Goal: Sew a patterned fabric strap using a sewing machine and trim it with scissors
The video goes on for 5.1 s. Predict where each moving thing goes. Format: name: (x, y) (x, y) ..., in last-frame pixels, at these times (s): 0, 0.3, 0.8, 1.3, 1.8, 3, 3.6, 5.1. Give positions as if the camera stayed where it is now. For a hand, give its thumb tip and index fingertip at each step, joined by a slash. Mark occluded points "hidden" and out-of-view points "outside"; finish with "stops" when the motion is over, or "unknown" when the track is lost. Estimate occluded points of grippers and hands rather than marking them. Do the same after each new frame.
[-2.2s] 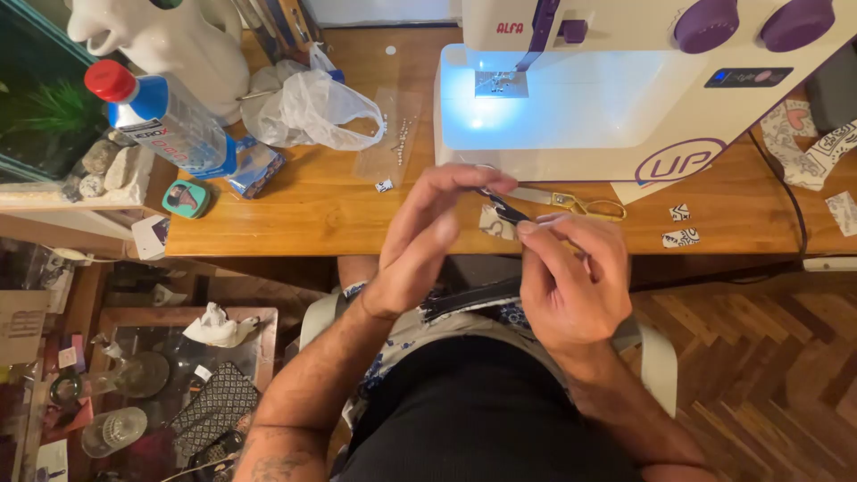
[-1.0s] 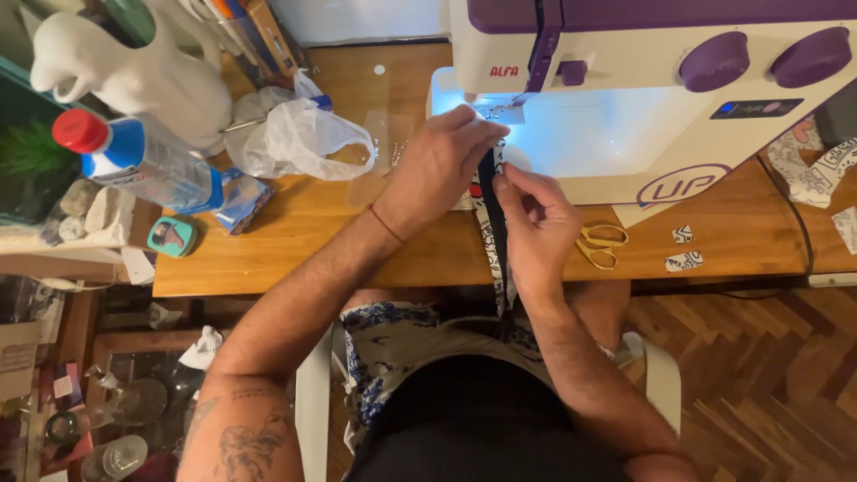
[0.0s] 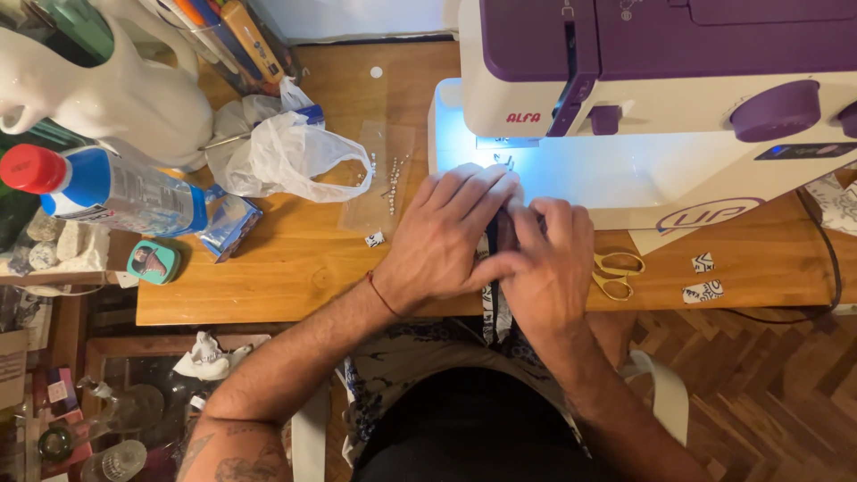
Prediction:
patterned fabric strap with black zipper: (494, 249) (497, 248) (499, 232) (493, 240) (497, 238) (501, 233) (502, 229) (501, 222)
left hand: (532, 271)/(514, 178) (530, 295)/(511, 175) (530, 295)/(518, 164) (528, 301)/(512, 169) (535, 288)/(511, 163) (544, 279)/(515, 155) (542, 283)/(518, 156) (540, 254)/(523, 147)
right hand: (490, 228)/(514, 211) (505, 224)/(513, 202) (524, 204)/(519, 194) (563, 157)/(562, 133) (560, 175)/(560, 162) (573, 162)/(571, 154) (592, 159)/(587, 154) (508, 243)/(514, 210)

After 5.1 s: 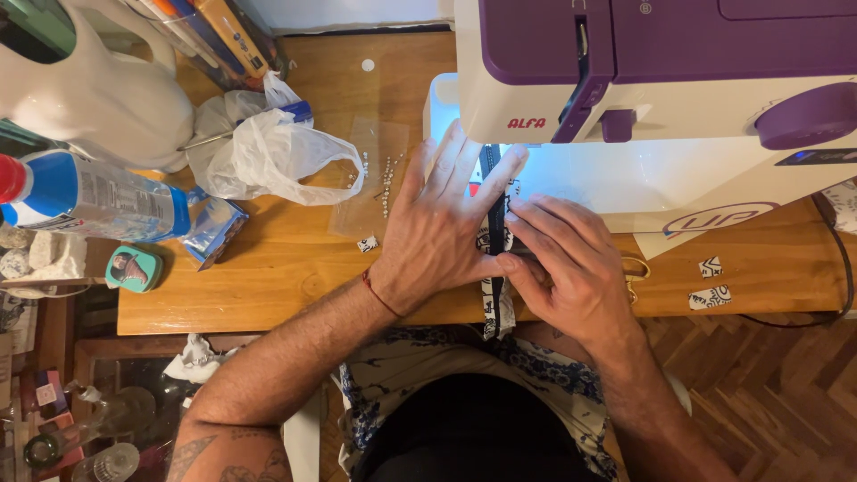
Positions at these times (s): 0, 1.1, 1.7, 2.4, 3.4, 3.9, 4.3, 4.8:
left hand: (538, 265)/(521, 150) (533, 272)/(523, 146) (536, 289)/(527, 145) (536, 292)/(532, 141) (532, 301)/(528, 151) (531, 298)/(532, 146) (535, 295)/(534, 143) (537, 289)/(530, 143)
right hand: (504, 254)/(510, 218) (499, 251)/(507, 211) (566, 215)/(619, 143) (617, 212)/(602, 142) (624, 210)/(601, 137) (613, 207)/(610, 136) (606, 208)/(610, 138) (615, 218)/(601, 140)

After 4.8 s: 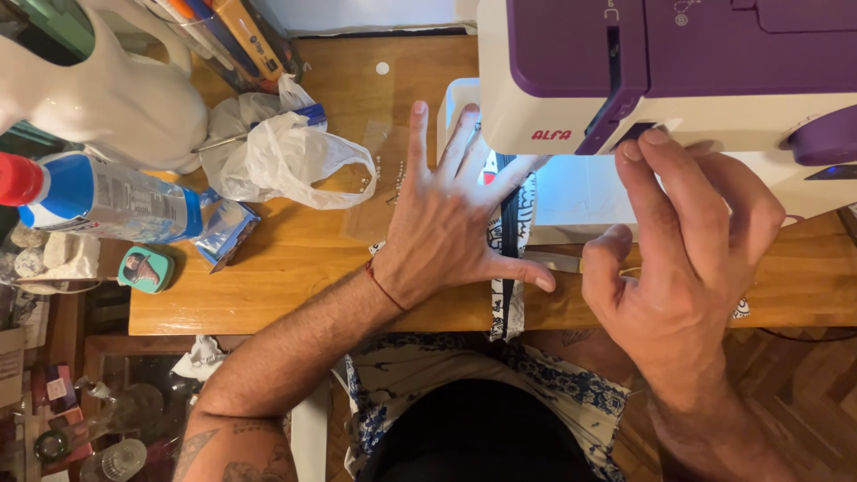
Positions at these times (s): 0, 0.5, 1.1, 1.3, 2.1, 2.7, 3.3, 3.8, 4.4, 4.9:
patterned fabric strap with black zipper: (510, 230) (512, 231) (509, 229) (505, 231) (500, 255) (508, 235) (498, 250) (507, 244) (516, 242) (514, 240)
left hand: (554, 298)/(549, 150) (550, 302)/(554, 152) (525, 277)/(519, 165) (501, 229)/(515, 179) (490, 241)/(509, 202) (509, 246)/(516, 203) (498, 239)/(514, 219) (500, 243)/(505, 218) (531, 224)/(535, 203) (526, 221)/(536, 198)
right hand: (639, 229)/(628, 150) (611, 241)/(627, 200) (494, 283)/(512, 232) (494, 283)/(510, 236) (503, 276)/(511, 256) (501, 283)/(499, 285) (504, 236)/(524, 234) (518, 241)/(528, 227) (529, 239)/(538, 227) (528, 240)/(538, 230)

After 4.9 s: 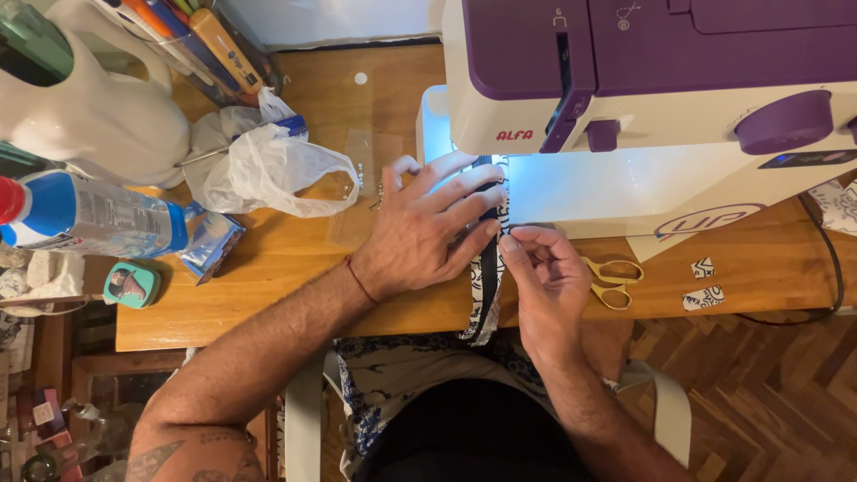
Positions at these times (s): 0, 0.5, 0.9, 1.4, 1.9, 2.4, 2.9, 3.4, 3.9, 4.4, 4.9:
patterned fabric strap with black zipper: (490, 241) (489, 241) (488, 241) (486, 244) (484, 235) (483, 233) (482, 229) (481, 226) (481, 224) stops
left hand: (497, 222)/(507, 199) (494, 222)/(503, 200) (496, 219)/(504, 197) (490, 217)/(499, 193) (490, 218)/(466, 175) (490, 228)/(466, 172) (487, 220)/(467, 154) (488, 218)/(466, 145) (489, 212)/(463, 134) (488, 210)/(462, 128) (485, 206)/(460, 122)
right hand: (505, 240)/(514, 231) (506, 239)/(514, 230) (506, 237)/(512, 225) (506, 243)/(497, 213) (507, 260)/(498, 208) (509, 254)/(500, 197) (510, 245)/(500, 191) (509, 244)/(501, 193) (511, 232)/(504, 187) (510, 227)/(508, 191) (517, 228)/(500, 161)

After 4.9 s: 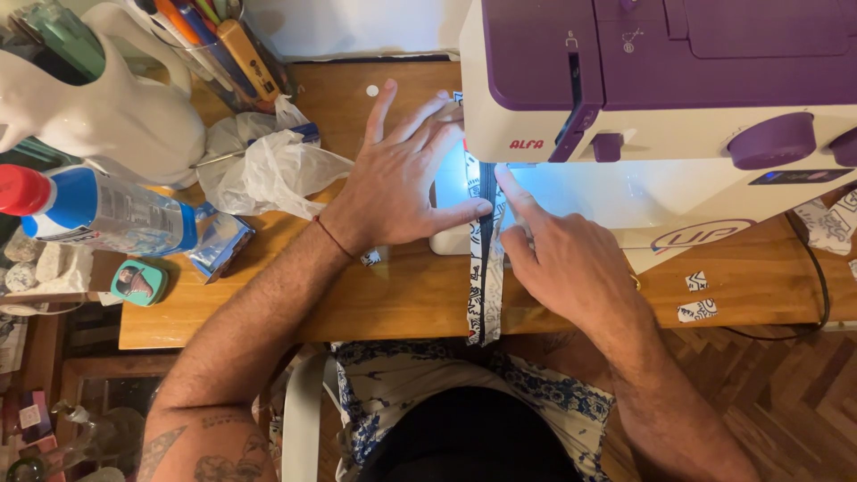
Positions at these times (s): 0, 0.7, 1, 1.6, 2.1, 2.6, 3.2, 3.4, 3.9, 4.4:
patterned fabric strap with black zipper: (486, 222) (485, 233) (491, 242) (489, 244) (496, 234) (499, 233) (495, 224) (492, 223) (490, 219) (487, 213)
left hand: (491, 209)/(468, 131) (477, 250)/(446, 255) (481, 274)/(482, 274) (470, 266)/(468, 247) (494, 234)/(509, 198) (489, 235)/(511, 203) (484, 234)/(508, 199) (482, 231)/(507, 199) (478, 229)/(503, 197) (475, 235)/(493, 201)
right hand: (520, 231)/(505, 168) (491, 272)/(507, 249) (507, 264)/(505, 257) (499, 260)/(498, 267) (509, 270)/(509, 274) (525, 267)/(532, 263) (475, 292)/(495, 233) (472, 293)/(494, 234) (468, 293)/(492, 232) (460, 299)/(489, 232)

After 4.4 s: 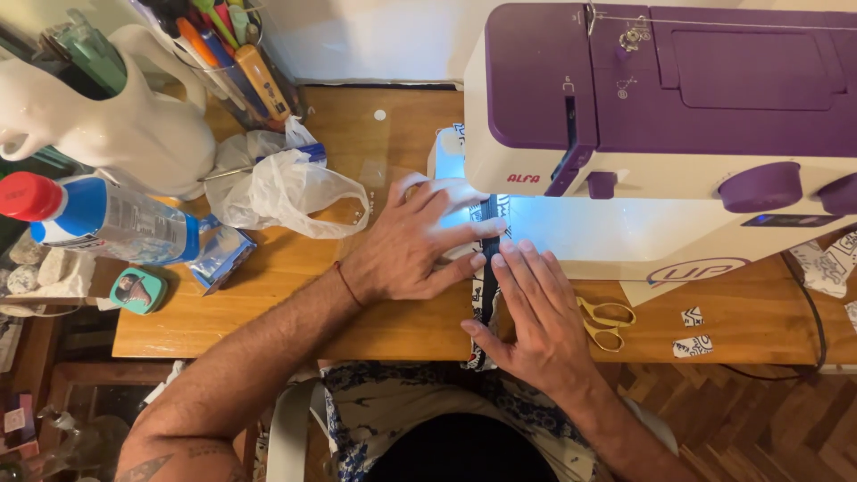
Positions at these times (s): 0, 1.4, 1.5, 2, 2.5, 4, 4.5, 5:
left hand: (478, 262)/(497, 230) (472, 288)/(501, 216) (471, 289)/(500, 214) (471, 287)/(501, 209) (466, 287)/(500, 206) (496, 260)/(474, 178) (491, 252)/(468, 165) (489, 247)/(464, 165)
right hand: (459, 325)/(492, 260) (453, 326)/(490, 248) (451, 326)/(490, 246) (448, 322)/(488, 240) (446, 318)/(488, 235) (454, 309)/(487, 224) (457, 306)/(496, 217) (463, 301)/(494, 212)

